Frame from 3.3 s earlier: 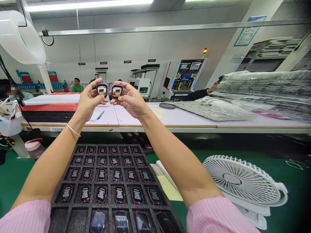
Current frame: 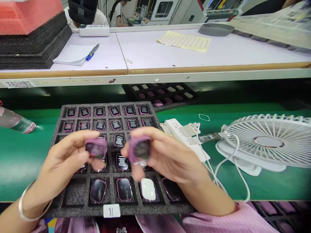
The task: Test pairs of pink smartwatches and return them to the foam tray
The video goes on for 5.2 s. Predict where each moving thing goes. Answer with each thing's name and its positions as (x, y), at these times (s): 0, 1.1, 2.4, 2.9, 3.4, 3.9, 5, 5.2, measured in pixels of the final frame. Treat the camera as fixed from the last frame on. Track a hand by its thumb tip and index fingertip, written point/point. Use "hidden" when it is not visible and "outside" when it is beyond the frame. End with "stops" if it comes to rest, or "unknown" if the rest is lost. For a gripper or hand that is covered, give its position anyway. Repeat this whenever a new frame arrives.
pink smartwatch: (96, 148) (104, 141) (103, 141) (101, 143) (102, 141) (101, 140) (104, 137) (104, 141)
pink smartwatch: (140, 150) (119, 138) (119, 137) (120, 139) (119, 138) (121, 137) (118, 134) (118, 136)
left hand: (95, 149)/(96, 134) (106, 142)/(106, 133) (107, 146)/(105, 134) (108, 144)/(106, 138) (108, 149)/(106, 134) (106, 142)/(104, 132) (108, 145)/(106, 125) (104, 138)/(106, 130)
right hand: (152, 147)/(133, 146) (116, 142)/(114, 130) (116, 147)/(114, 130) (116, 142)/(115, 133) (115, 148)/(115, 131) (115, 146)/(116, 131) (117, 147)/(114, 125) (117, 143)/(114, 127)

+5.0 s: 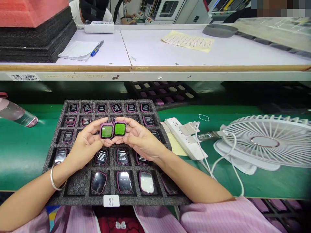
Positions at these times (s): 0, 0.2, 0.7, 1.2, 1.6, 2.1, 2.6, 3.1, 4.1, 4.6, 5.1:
pink smartwatch: (107, 131) (106, 134) (106, 134) (102, 133) (75, 156) (53, 186) (54, 187) stops
pink smartwatch: (120, 129) (120, 131) (121, 131) (118, 131) (106, 153) (77, 181) stops
pink smartwatch: (99, 182) (99, 182) (99, 182) (99, 182) (99, 182) (99, 182) (99, 182) (99, 181) (93, 120) (92, 123) (92, 124)
pink smartwatch: (124, 181) (124, 181) (124, 181) (124, 181) (124, 181) (123, 182) (122, 184) (120, 185) (112, 123) (112, 125) (112, 127)
left hand: (110, 138)/(108, 120) (107, 131)/(108, 124) (106, 134)/(107, 124) (105, 134)/(105, 123) (83, 157)/(84, 147) (59, 185)/(59, 167) (82, 189)/(81, 180) (99, 184)/(96, 175) (100, 123)/(99, 113) (101, 125)/(97, 113) (101, 127)/(98, 114)
right hand: (119, 140)/(116, 120) (119, 136)/(116, 122) (120, 135)/(117, 123) (121, 130)/(114, 121) (107, 161)/(98, 143) (76, 196)/(65, 178) (104, 177)/(108, 172) (119, 189)/(123, 186) (112, 130)/(107, 117) (116, 129)/(106, 117) (117, 131)/(107, 118)

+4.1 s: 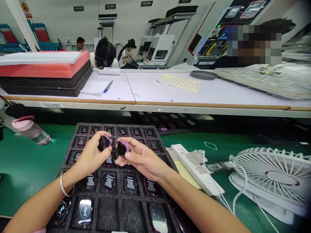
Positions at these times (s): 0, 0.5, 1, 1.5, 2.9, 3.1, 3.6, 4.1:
pink smartwatch: (123, 148) (124, 150) (123, 151) (123, 150) (123, 153) stops
left hand: (111, 147)/(110, 137) (113, 149)/(109, 137) (112, 150)/(109, 138) (113, 152)/(111, 139) stops
right hand: (124, 155)/(117, 141) (128, 155)/(118, 142) (128, 156)/(118, 143) (129, 155)/(118, 142) (129, 157)/(117, 144) stops

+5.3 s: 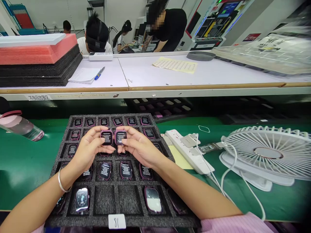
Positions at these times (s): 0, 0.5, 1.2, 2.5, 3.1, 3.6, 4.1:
pink smartwatch: (107, 137) (108, 139) (109, 141) (108, 140) (117, 179) (106, 183) (106, 149)
pink smartwatch: (121, 137) (121, 138) (121, 140) (121, 139) (119, 135) (120, 143) (139, 176)
left hand: (108, 138)/(106, 129) (111, 141)/(107, 131) (108, 135)/(109, 134) (113, 141)/(109, 133) (118, 209)/(126, 156) outside/(127, 190) (112, 168)/(114, 136)
right hand: (119, 141)/(117, 130) (119, 144)/(116, 131) (120, 135)/(117, 133) (118, 141)/(116, 132) (118, 142)/(115, 127) (118, 156)/(114, 135) (135, 203)/(132, 156)

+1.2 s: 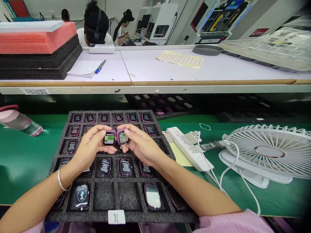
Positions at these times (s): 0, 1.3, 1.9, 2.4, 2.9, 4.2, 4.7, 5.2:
pink smartwatch: (110, 138) (109, 137) (118, 178) (107, 183) (107, 147) (102, 133) (107, 131) (99, 26)
pink smartwatch: (122, 137) (122, 136) (120, 132) (121, 140) (143, 176) (123, 131) (126, 131) (143, 31)
left hand: (109, 132)/(110, 130) (114, 138)/(110, 130) (120, 210)/(128, 155) unknown
right hand: (121, 132)/(118, 129) (119, 138)/(117, 129) (119, 139)/(116, 123) (119, 153)/(115, 132) (138, 204)/(136, 156) (124, 139)/(119, 122) (130, 122)/(121, 120) outside

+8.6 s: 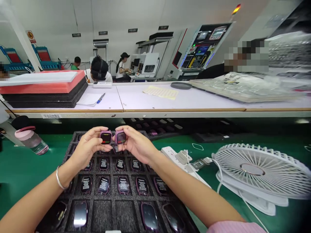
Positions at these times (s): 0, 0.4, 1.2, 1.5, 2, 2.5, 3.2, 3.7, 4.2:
pink smartwatch: (106, 137) (100, 90) (98, 68) (103, 99) (105, 144) (106, 147) (107, 149) hidden hidden
pink smartwatch: (121, 137) (120, 92) (121, 68) (123, 98) (119, 145) (119, 146) stops
left hand: (105, 139)/(107, 130) (103, 98)/(100, 78) (109, 79)/(100, 50) (113, 109)/(104, 83) (111, 149)/(107, 136) (109, 150)/(108, 139) (107, 150)/(107, 141) unknown
right hand: (121, 128)/(116, 131) (120, 89)/(117, 83) (122, 79)/(117, 55) (124, 111)/(119, 85) (120, 150)/(115, 136) (118, 152)/(115, 139) (121, 150)/(117, 141) unknown

